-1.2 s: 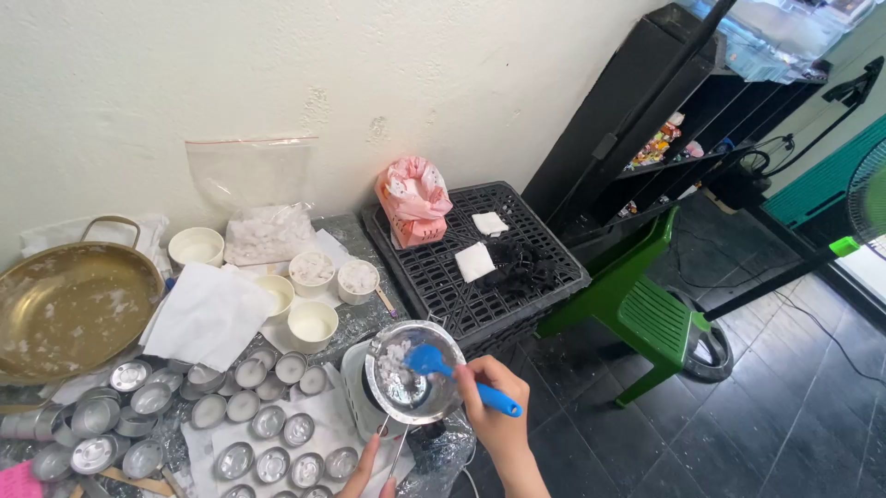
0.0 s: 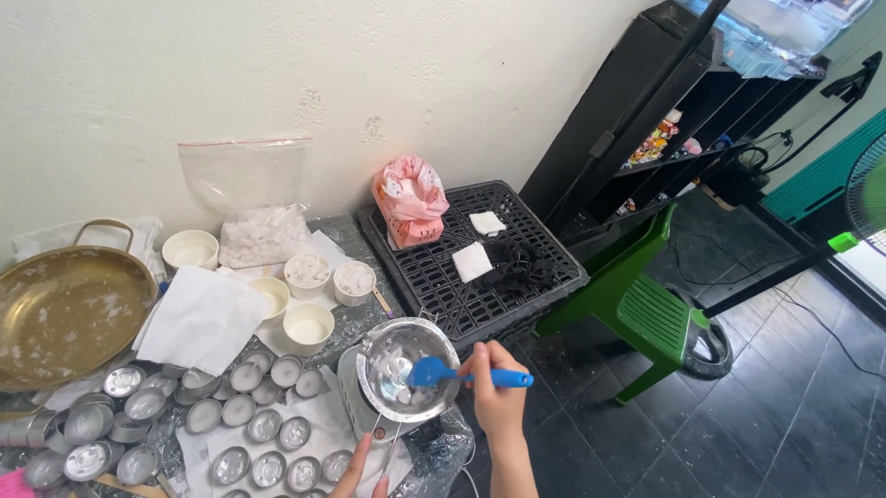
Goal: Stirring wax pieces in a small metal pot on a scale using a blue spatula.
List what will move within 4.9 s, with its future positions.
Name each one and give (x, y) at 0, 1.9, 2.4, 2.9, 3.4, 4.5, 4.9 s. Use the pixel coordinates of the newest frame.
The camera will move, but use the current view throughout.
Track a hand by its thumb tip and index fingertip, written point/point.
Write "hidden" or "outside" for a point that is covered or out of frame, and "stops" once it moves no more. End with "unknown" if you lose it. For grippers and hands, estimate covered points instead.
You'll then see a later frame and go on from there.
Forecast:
blue spatula: (471, 376) (455, 374) (459, 370) (439, 368) (475, 385) (454, 388) (463, 385)
right hand: (478, 346)/(466, 370) (449, 356)/(450, 373) (457, 353)/(455, 365) (449, 349)/(447, 363) (484, 359)/(475, 378) (466, 355)/(462, 375) (464, 359)/(463, 375)

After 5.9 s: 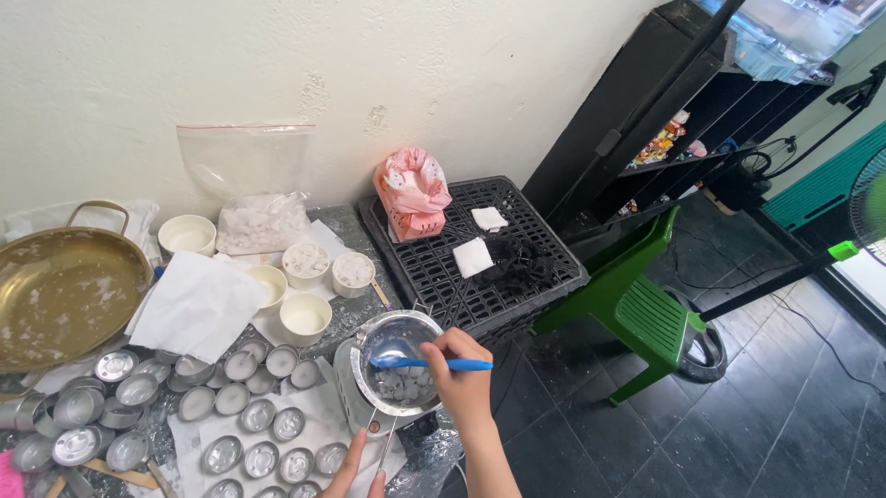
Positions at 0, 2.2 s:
blue spatula: (429, 362) (436, 388)
right hand: (424, 344)/(434, 354) (425, 378)/(443, 387)

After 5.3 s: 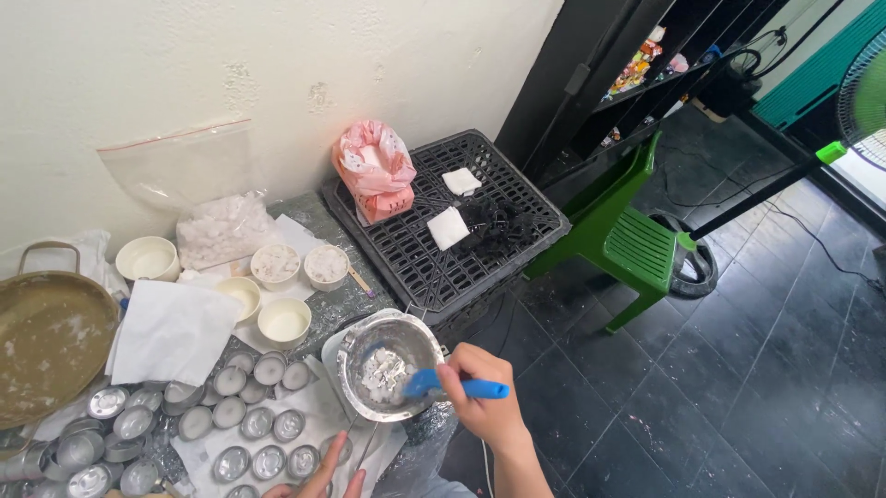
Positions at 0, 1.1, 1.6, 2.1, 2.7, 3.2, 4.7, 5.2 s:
blue spatula: (455, 386) (424, 368) (434, 357) (431, 363) (431, 360) (447, 360) (437, 390) (431, 373)
left hand: (338, 487)/(330, 437) (341, 486)/(334, 432) (340, 482)/(332, 430) (346, 485)/(335, 436) (346, 489)/(335, 435) (297, 465)/(321, 435) unknown
right hand: (440, 365)/(453, 379) (409, 357)/(416, 364) (418, 340)/(426, 352) (411, 349)/(412, 360) (407, 346)/(413, 358) (437, 344)/(449, 339) (430, 377)/(431, 390) (440, 348)/(436, 365)

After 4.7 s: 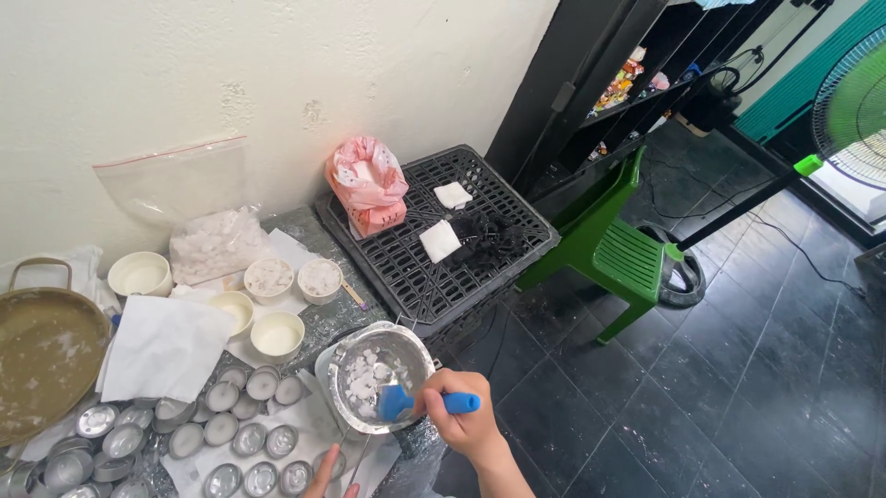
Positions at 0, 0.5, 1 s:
blue spatula: (428, 403) (422, 387) (434, 382)
right hand: (420, 390)/(422, 403) (430, 362)/(427, 379) (433, 359)/(430, 377)

